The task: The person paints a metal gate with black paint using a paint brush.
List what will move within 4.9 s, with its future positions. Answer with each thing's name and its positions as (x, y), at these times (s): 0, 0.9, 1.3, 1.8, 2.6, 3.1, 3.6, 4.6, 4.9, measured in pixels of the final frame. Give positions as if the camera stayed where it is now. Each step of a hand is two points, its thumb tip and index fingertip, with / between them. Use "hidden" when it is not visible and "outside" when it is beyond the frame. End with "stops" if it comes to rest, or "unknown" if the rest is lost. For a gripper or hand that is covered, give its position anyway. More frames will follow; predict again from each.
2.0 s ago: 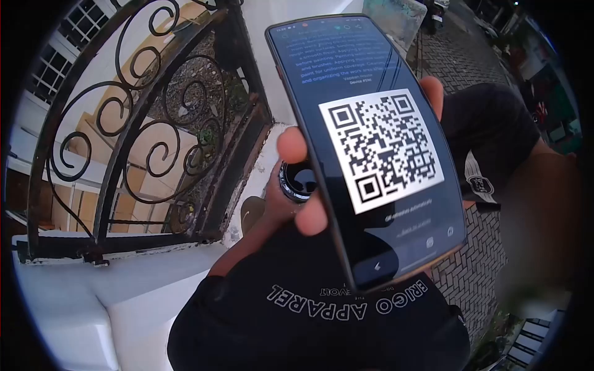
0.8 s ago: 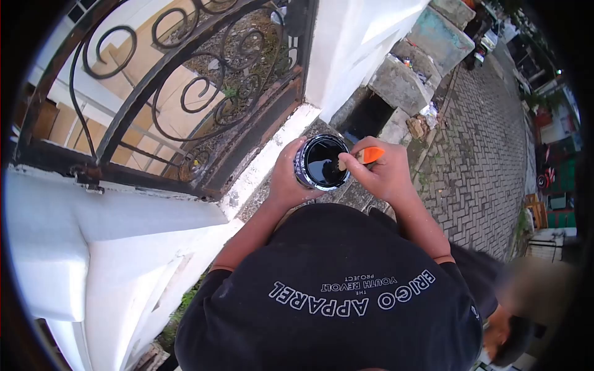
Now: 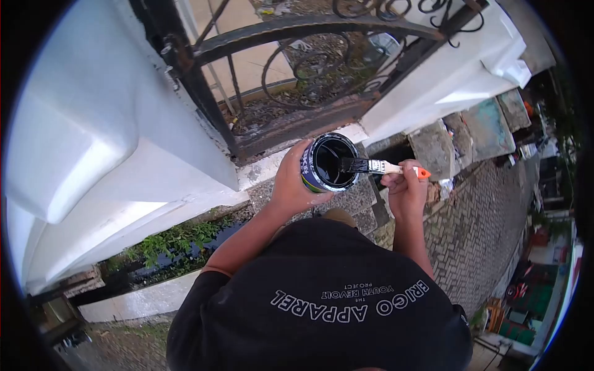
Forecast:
can of black paint: (329, 163) (423, 99) (428, 90) (429, 72) (412, 91) (406, 93) (416, 95) (406, 105) (411, 101)
paint brush with orange-tipped handle: (383, 168) (467, 91) (466, 83) (452, 75) (453, 60) (448, 59) (444, 59) (450, 60) (439, 62)
left hand: (332, 193)/(307, 140) (428, 120)/(410, 80) (433, 110)/(414, 73) (442, 92)/(418, 61) (427, 113)/(402, 79) (423, 115)/(397, 83) (432, 114)/(406, 85) (421, 127)/(398, 94) (427, 122)/(401, 90)
right hand: (409, 163)/(402, 162) (462, 88)/(464, 89) (468, 78)/(469, 80) (463, 78)/(459, 77) (455, 63)/(455, 61) (449, 60)/(449, 59) (443, 60)/(446, 59) (450, 62)/(451, 61) (439, 65)/(441, 64)

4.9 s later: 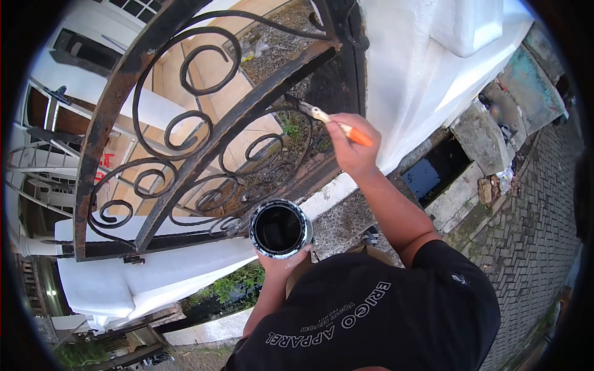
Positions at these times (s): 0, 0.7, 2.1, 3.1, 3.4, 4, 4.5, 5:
can of black paint: (280, 229) (307, 199) (268, 182) (247, 221) (247, 224) (249, 227) stops
paint brush with orange-tipped handle: (328, 119) (319, 188) (300, 114) (298, 133) (252, 169) (287, 141) (304, 118) (351, 86)
left hand: (312, 248)/(271, 214) (328, 222)/(280, 185) (298, 198)/(247, 177) (275, 234)/(231, 217) (274, 237)/(233, 219) (277, 240)/(234, 222) stops
right hand: (329, 125)/(333, 119) (308, 189)/(316, 184) (322, 112)/(319, 111) (299, 140)/(300, 136) (252, 176)/(252, 172) (288, 142)/(289, 139) (303, 121)/(303, 121) (349, 88)/(352, 84)

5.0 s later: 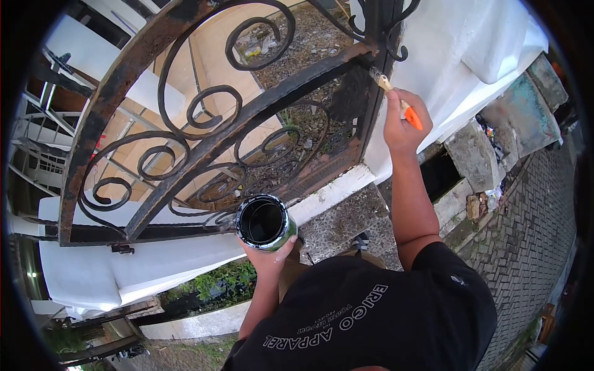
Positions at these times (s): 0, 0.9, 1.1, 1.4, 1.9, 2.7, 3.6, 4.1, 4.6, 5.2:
can of black paint: (265, 223) (266, 223) (260, 226) (256, 227) (258, 230) hidden (287, 228) (283, 232) (246, 246) (239, 244)
paint brush with orange-tipped handle: (391, 92) (325, 129) (361, 108) (306, 146) (339, 128) (377, 101) (369, 110) (375, 104) (267, 177) (270, 175)
right hand: (388, 93)/(392, 91) (324, 133)/(327, 130) (361, 114)/(363, 111) (309, 152)/(310, 151) (338, 133)/(340, 135) (374, 108)/(377, 108) (367, 115)/(369, 115) (371, 107)/(377, 107) (267, 185)/(270, 182) (272, 182)/(274, 181)

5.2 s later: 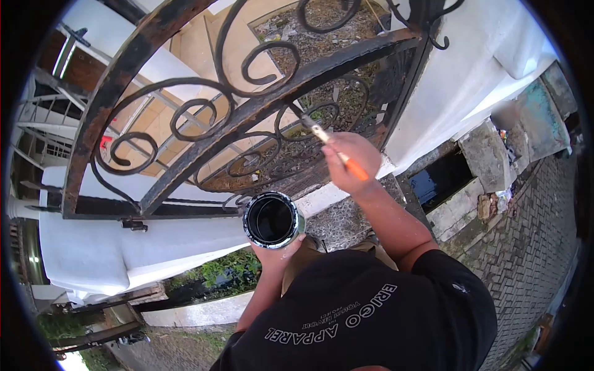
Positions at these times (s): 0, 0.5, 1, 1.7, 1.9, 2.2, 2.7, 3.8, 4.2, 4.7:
can of black paint: (273, 220) (304, 199) (306, 199) (304, 198) (302, 198) (296, 201) (293, 193) (257, 204) (252, 214) (254, 225)
paint brush with orange-tipped handle: (327, 139) (347, 176) (326, 179) (347, 174) (357, 184) (366, 167) (352, 157) (340, 134) (298, 156) (291, 157)
left hand: (303, 236)/(259, 208) (326, 221)/(275, 192) (327, 219)/(270, 195) (326, 217)/(273, 196) (325, 215)/(269, 197) (322, 217)/(267, 199) (324, 210)/(266, 190) (290, 222)/(241, 194) (285, 229)/(238, 205) (288, 238)/(240, 217)
right hand: (327, 147)/(332, 145) (362, 156)/(365, 157) (318, 180)/(326, 179) (362, 164)/(361, 157) (378, 187)/(369, 183) (387, 170)/(381, 167) (377, 149)/(369, 147) (340, 143)/(345, 140) (300, 165)/(303, 160) (290, 162)/(291, 158)

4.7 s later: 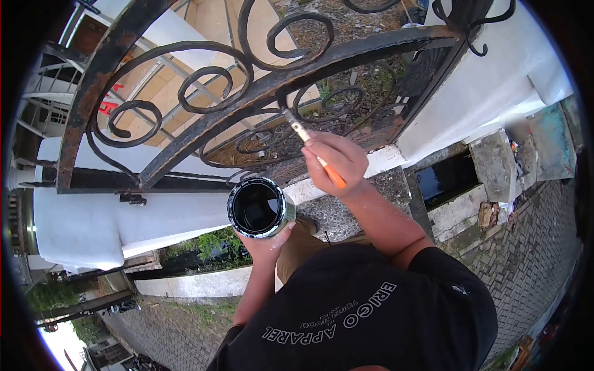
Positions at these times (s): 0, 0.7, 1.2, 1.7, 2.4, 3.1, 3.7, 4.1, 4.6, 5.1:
can of black paint: (259, 208) (261, 239) (234, 235) (240, 220) (235, 217) (235, 220) (236, 222) (239, 220) (242, 220) (246, 214)
paint brush with orange-tipped handle: (310, 142) (309, 145) (328, 130) (330, 115) (324, 132) (276, 155) (334, 124) (326, 129) (325, 121) (359, 105)
left hand: (294, 225)/(245, 197) (296, 250)/(250, 229) (257, 259)/(222, 223) (266, 242)/(230, 205) (259, 241)/(227, 203) (259, 244)/(228, 203) (261, 245)/(228, 206) (264, 242)/(230, 205) (267, 242)/(234, 202) (271, 238)/(239, 199)
right hand: (308, 147)/(310, 143) (306, 152)/(309, 146) (336, 135)/(337, 131) (340, 122)/(339, 115) (321, 143)/(318, 139) (277, 165)/(274, 165) (338, 129)/(340, 125) (334, 134)/(333, 128) (333, 126)/(332, 119) (369, 110)/(366, 105)

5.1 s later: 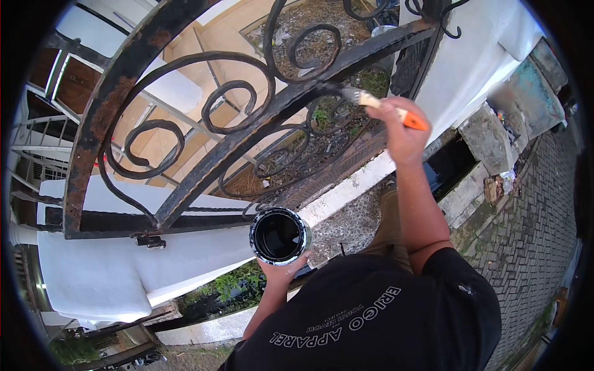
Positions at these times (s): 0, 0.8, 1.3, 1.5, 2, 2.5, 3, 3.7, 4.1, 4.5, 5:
can of black paint: (279, 236) (280, 233) (279, 240) (277, 244) (274, 253) (274, 252) (272, 248) (272, 246) (271, 250) (271, 250) (275, 246)
paint brush with orange-tipped handle: (374, 103) (370, 117) (342, 146) (377, 141) (343, 271) (330, 282) (355, 139) (334, 150) (377, 122) (336, 148) (368, 130)
left hand: (311, 254)/(269, 222) (312, 251)/(270, 218) (310, 257)/(268, 225) (308, 261)/(267, 229) (305, 269)/(265, 239) (303, 269)/(266, 242) (300, 263)/(263, 234) (304, 262)/(265, 230) (300, 266)/(261, 237) (300, 266)/(263, 237) (305, 261)/(265, 230)
right hand: (384, 105)/(381, 102) (372, 121)/(375, 116) (345, 155)/(348, 153) (383, 143)/(381, 141) (316, 275)/(326, 256) (336, 347)/(327, 288) (364, 141)/(400, 138) (330, 157)/(356, 158) (381, 126)/(413, 140) (337, 153)/(375, 158) (376, 133)/(409, 143)

